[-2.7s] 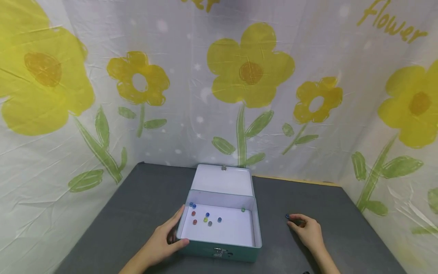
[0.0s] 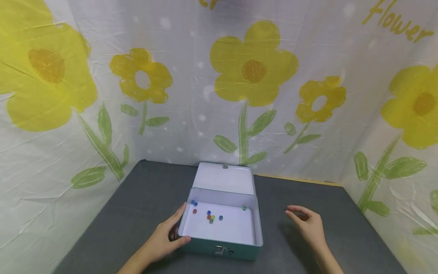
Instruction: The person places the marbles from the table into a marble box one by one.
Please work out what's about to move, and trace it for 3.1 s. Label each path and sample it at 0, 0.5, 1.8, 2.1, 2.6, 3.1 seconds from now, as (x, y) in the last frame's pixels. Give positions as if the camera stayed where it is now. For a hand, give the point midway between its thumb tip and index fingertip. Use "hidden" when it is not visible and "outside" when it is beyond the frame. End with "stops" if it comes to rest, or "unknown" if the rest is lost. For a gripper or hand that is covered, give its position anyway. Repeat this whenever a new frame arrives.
blue glass marble: (286, 209) (266, 203) (234, 197) (231, 197) (223, 205) (221, 210)
right hand: (282, 208) (262, 204) (230, 198) (227, 199) (220, 205) (217, 210)

